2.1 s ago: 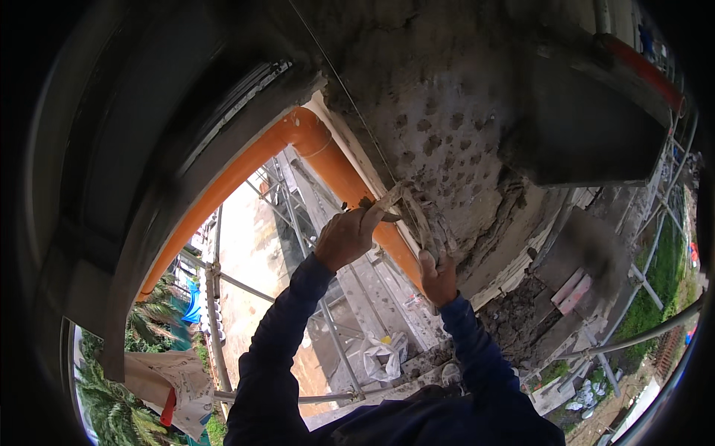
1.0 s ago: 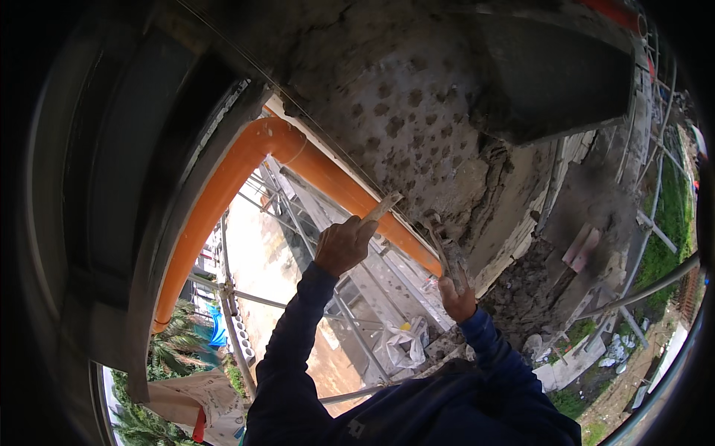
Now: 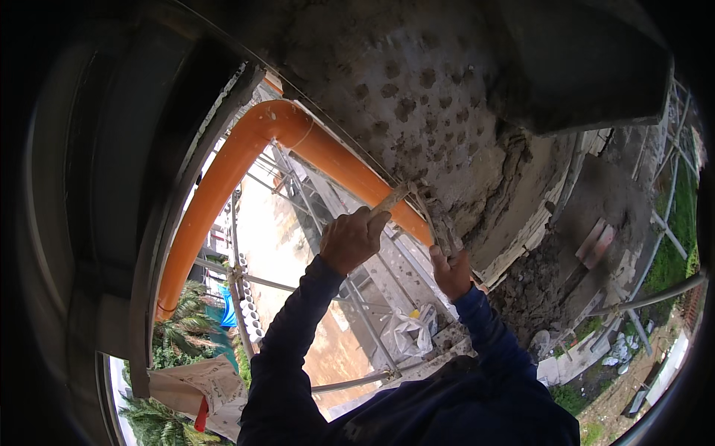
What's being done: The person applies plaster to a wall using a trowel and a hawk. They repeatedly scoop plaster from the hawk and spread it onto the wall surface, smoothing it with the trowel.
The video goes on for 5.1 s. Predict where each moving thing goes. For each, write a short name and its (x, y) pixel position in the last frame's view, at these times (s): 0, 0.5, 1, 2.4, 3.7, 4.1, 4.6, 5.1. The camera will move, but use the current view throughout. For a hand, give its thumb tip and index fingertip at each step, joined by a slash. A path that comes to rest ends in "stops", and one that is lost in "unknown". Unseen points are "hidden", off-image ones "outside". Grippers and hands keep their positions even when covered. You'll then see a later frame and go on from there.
claw hammer: (439, 229) (462, 229) (475, 272) (476, 298) (459, 328) (425, 246) (419, 296) (438, 324)
right hand: (430, 257)/(435, 250) (443, 258)/(441, 255) (433, 284)/(433, 258) (440, 302)/(442, 274) (424, 315)/(432, 295) (419, 263)/(433, 256) (412, 299)/(430, 284) (417, 314)/(431, 290)

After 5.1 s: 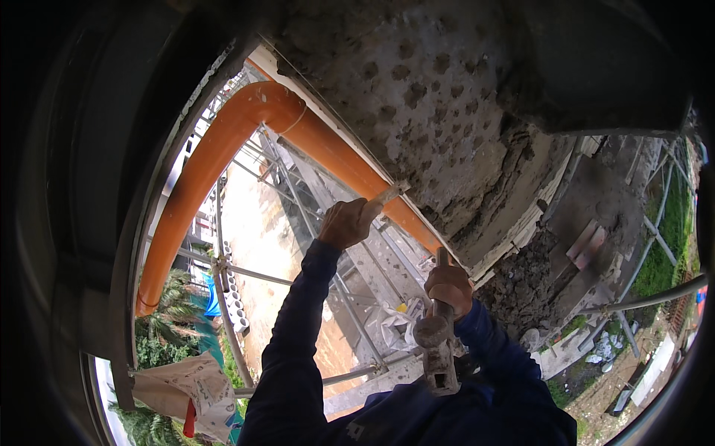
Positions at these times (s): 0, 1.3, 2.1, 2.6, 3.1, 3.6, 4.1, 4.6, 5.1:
claw hammer: (439, 329) (440, 288) (458, 260) (491, 310) (473, 303) (491, 336) (497, 271) (438, 207) (426, 178)
flat wooden stick: (384, 198) (387, 193) (395, 213) (403, 195) (369, 180) (370, 170) (373, 166) (368, 166) (366, 165)
left hand: (377, 205)/(365, 213) (378, 199)/(369, 210) (393, 218)/(386, 234) (399, 213)/(384, 212) (362, 196)/(346, 201) (361, 187)/(344, 190) (366, 185)/(345, 186) (365, 185)/(346, 187) (362, 176)/(343, 182)
right hand: (416, 318)/(432, 292) (417, 262)/(429, 244) (445, 277)/(452, 262) (478, 330)/(484, 341) (465, 322)/(468, 324) (437, 317)/(446, 282) (434, 250)/(437, 222) (421, 238)/(431, 217) (426, 211)/(440, 219)

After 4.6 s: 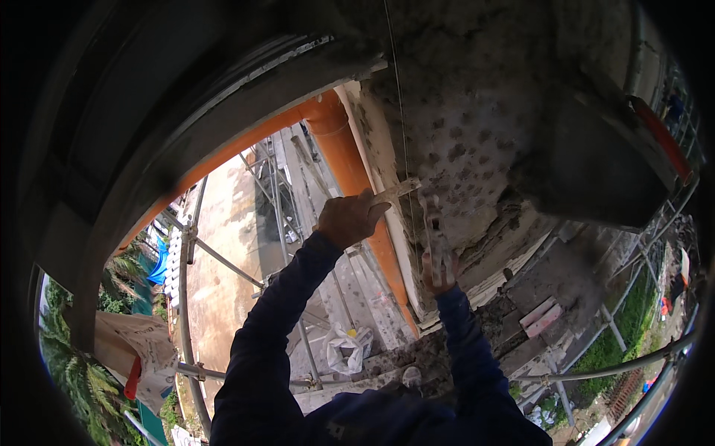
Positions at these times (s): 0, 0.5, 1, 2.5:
claw hammer: (438, 245) (433, 219) (441, 232) (427, 339)
flat wooden stick: (393, 194) (392, 193) (390, 192) (392, 211)
right hand: (418, 266)/(428, 252) (426, 246)/(432, 256) (423, 259)/(424, 253) (415, 309)/(428, 293)

